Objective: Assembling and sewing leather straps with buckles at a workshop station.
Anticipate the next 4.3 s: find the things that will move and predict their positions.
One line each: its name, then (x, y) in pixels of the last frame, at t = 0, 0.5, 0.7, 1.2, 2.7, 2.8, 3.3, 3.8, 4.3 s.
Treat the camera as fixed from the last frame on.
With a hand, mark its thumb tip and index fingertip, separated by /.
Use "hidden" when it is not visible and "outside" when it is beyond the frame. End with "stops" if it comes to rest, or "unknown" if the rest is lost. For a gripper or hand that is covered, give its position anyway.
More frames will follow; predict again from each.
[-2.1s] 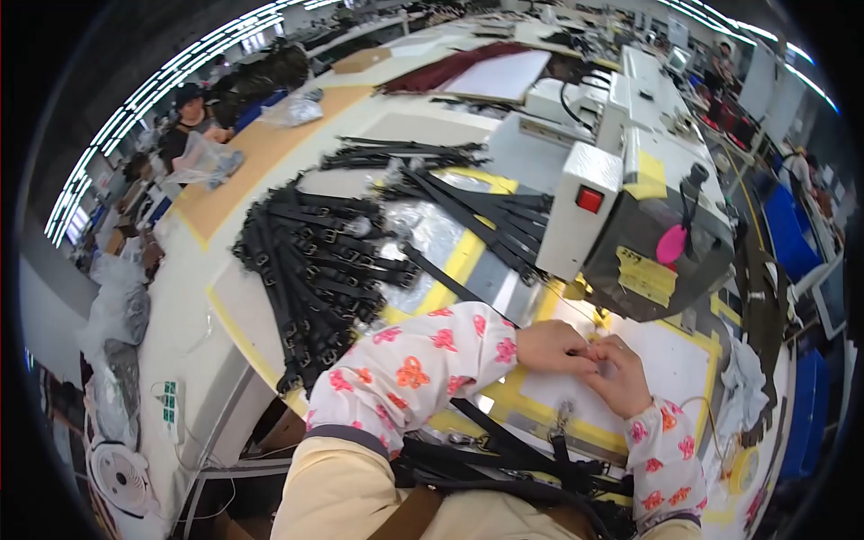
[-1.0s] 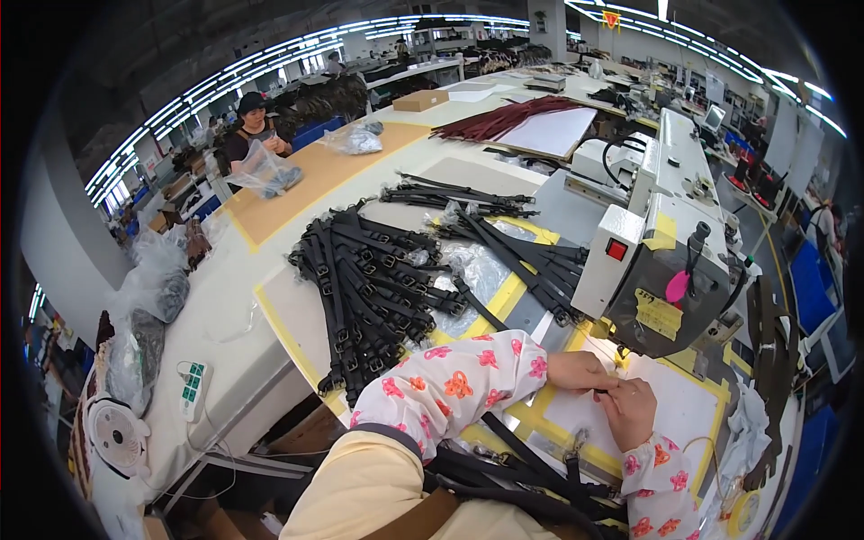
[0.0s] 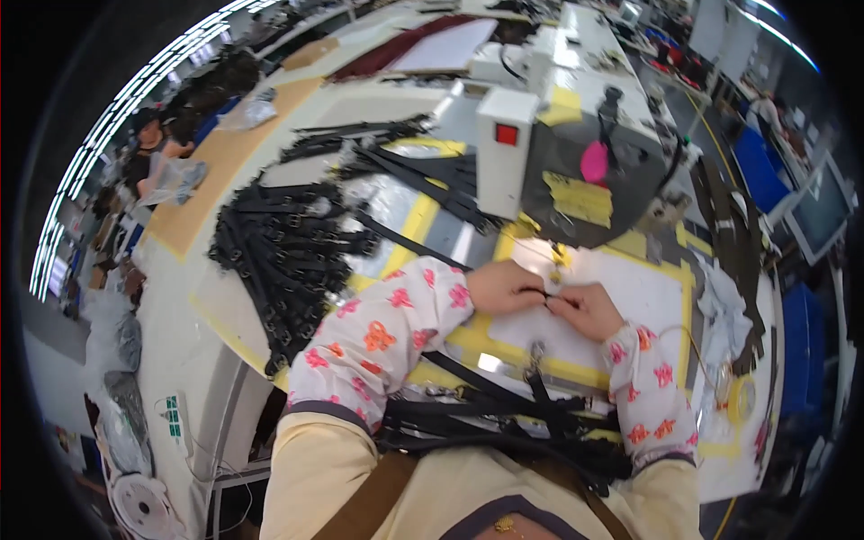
black leather strap with buckle: (448, 261) (460, 251) (467, 252) (450, 245) (449, 244) (451, 242) (445, 242) stops
left hand: (537, 302)/(540, 295) (552, 276)/(560, 265) (548, 278)/(563, 271) (542, 275)/(556, 271) (537, 269)/(551, 266) stops
right hand: (549, 303)/(551, 308) (566, 272)/(567, 287) (578, 270)/(580, 285) (564, 288)/(570, 285) (650, 515)/outside (649, 533)/outside (682, 521)/outside (693, 512)/outside (608, 487)/outside

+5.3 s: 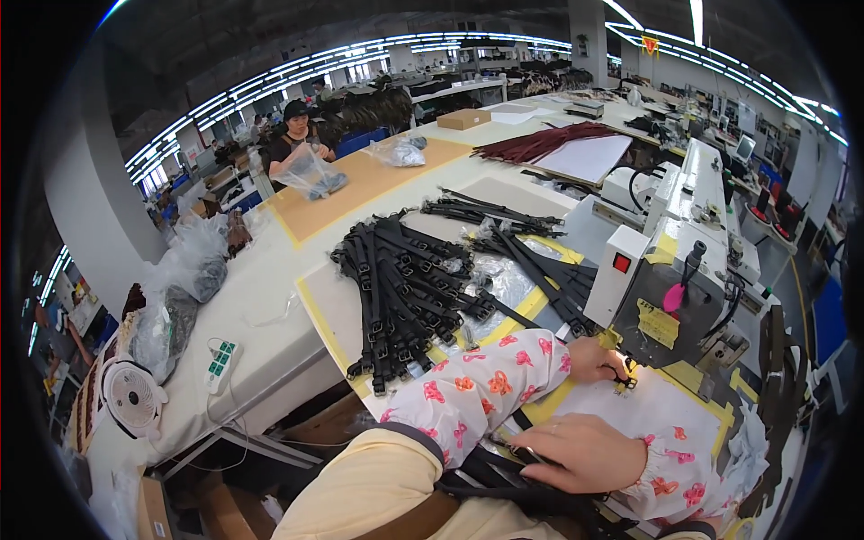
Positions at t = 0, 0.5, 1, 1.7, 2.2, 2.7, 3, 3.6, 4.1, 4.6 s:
left hand: (609, 377)/(620, 376) (611, 372)/(623, 371) (597, 380)/(618, 382) (601, 370)/(618, 370) (602, 367)/(617, 368) (601, 365)/(619, 367) (598, 360)/(618, 361) (599, 375)/(617, 374) stops
right hand: (530, 471)/(515, 445) (626, 392)/(631, 372) (625, 402)/(630, 385) (631, 397)/(634, 381) (630, 401)/(635, 380) (628, 399)/(634, 385) (627, 394)/(632, 377) (632, 404)/(634, 380) (625, 406)/(632, 385) (627, 401)/(631, 389)

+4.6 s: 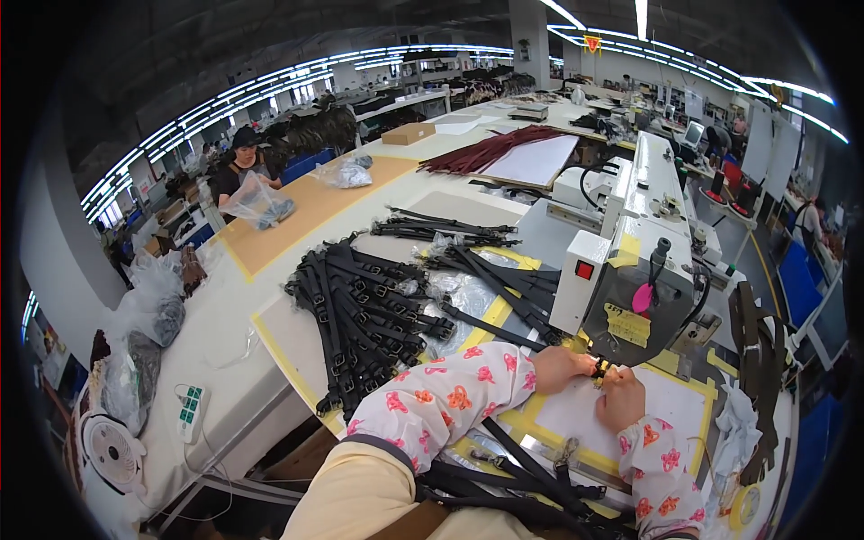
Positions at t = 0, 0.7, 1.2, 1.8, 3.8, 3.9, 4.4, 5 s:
black leather strap with buckle: (516, 339) (516, 339) (516, 340) (520, 337) (543, 359) (549, 363) stops
left hand: (575, 375)/(589, 371) (578, 375)/(590, 371) (575, 376)/(588, 372) (580, 374)/(590, 371) (583, 254)/(596, 251) (585, 259)/(592, 244) (588, 263)/(593, 253) (587, 263)/(593, 258)
right hand: (604, 397)/(607, 385) (603, 396)/(607, 383) (602, 398)/(607, 385) (608, 394)/(611, 382) (604, 398)/(602, 381) (603, 400)/(602, 385) (602, 404)/(599, 386) (601, 415)/(599, 391)

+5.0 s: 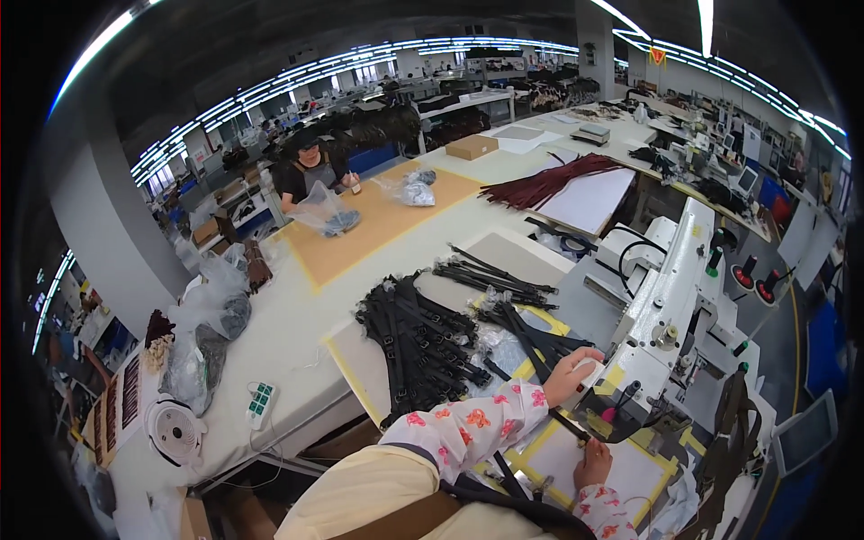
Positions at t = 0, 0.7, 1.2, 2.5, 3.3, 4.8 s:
right hand: (585, 459)/(589, 441) outside outside (697, 446)/(663, 476) unknown

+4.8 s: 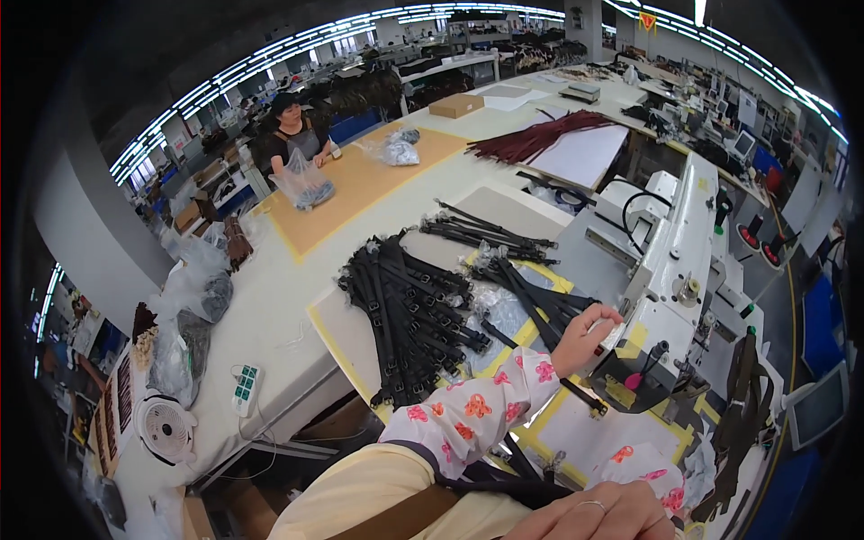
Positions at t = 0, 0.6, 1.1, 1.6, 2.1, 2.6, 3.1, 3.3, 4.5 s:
black leather strap with buckle: (563, 382) (563, 382) (563, 382) (563, 382) (563, 382) (538, 364) (551, 374) (547, 369) (541, 353)
left hand: (609, 322)/(617, 318) (605, 311)/(619, 313) (605, 294)/(622, 295) (604, 306)/(619, 308) (601, 298)/(615, 294) (559, 390)/(575, 378) (537, 366)/(545, 360) (540, 355)/(544, 352) (582, 405)/(589, 392)
right hand: outside (540, 533)/(514, 512) (617, 437)/(621, 433) (677, 391)/(690, 369) (679, 384)/(688, 363) (670, 402)/(676, 384) (608, 418)/(612, 408) (608, 408)/(612, 405) (669, 400)/(684, 379)

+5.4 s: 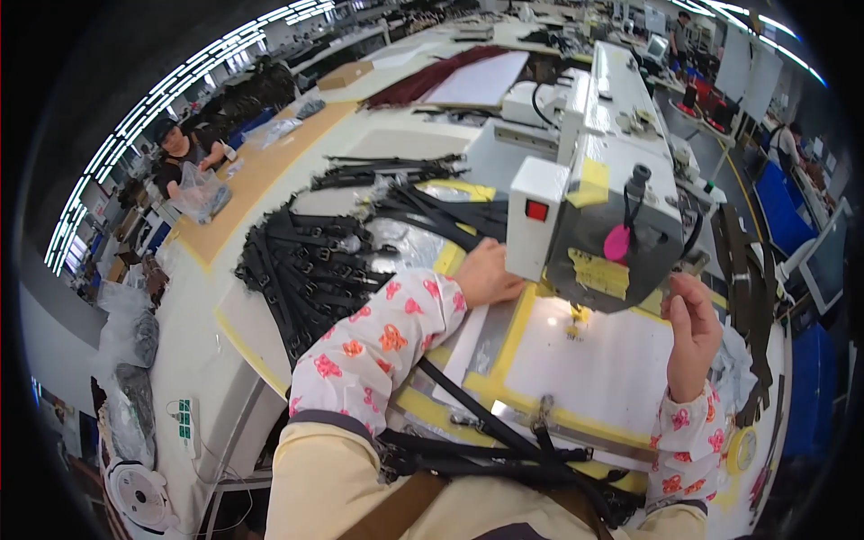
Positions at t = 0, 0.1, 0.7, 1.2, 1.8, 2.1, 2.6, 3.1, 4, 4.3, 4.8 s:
black leather strap with buckle: (452, 235) (445, 230) (453, 256) (453, 256) (453, 256) (453, 256) (437, 237) (449, 241) stops
black leather strap with buckle: (473, 406) (473, 406) (473, 406) (473, 406) (510, 431) (511, 367) (495, 303) (487, 302) (492, 305) (494, 295) (489, 291)
left hand: (519, 284)/(514, 277) (516, 269)/(517, 245) (446, 287)/(452, 262) (450, 450)/(469, 423) (477, 425)/(493, 411) (466, 355)/(452, 331) (519, 268)/(521, 249) (555, 349)/(557, 341) (560, 343)/(556, 339) (561, 322)/(572, 313) (552, 318)/(567, 314)
right hand: (672, 301)/(669, 284) (661, 319)/(656, 308) (617, 432)/(618, 418) (557, 495)/(570, 446) (564, 475)/(575, 457) (576, 414)/(592, 395) (559, 359)/(572, 342) (567, 358)/(579, 344) (567, 344)/(571, 359) (582, 316)/(585, 332) (579, 322)/(581, 333)

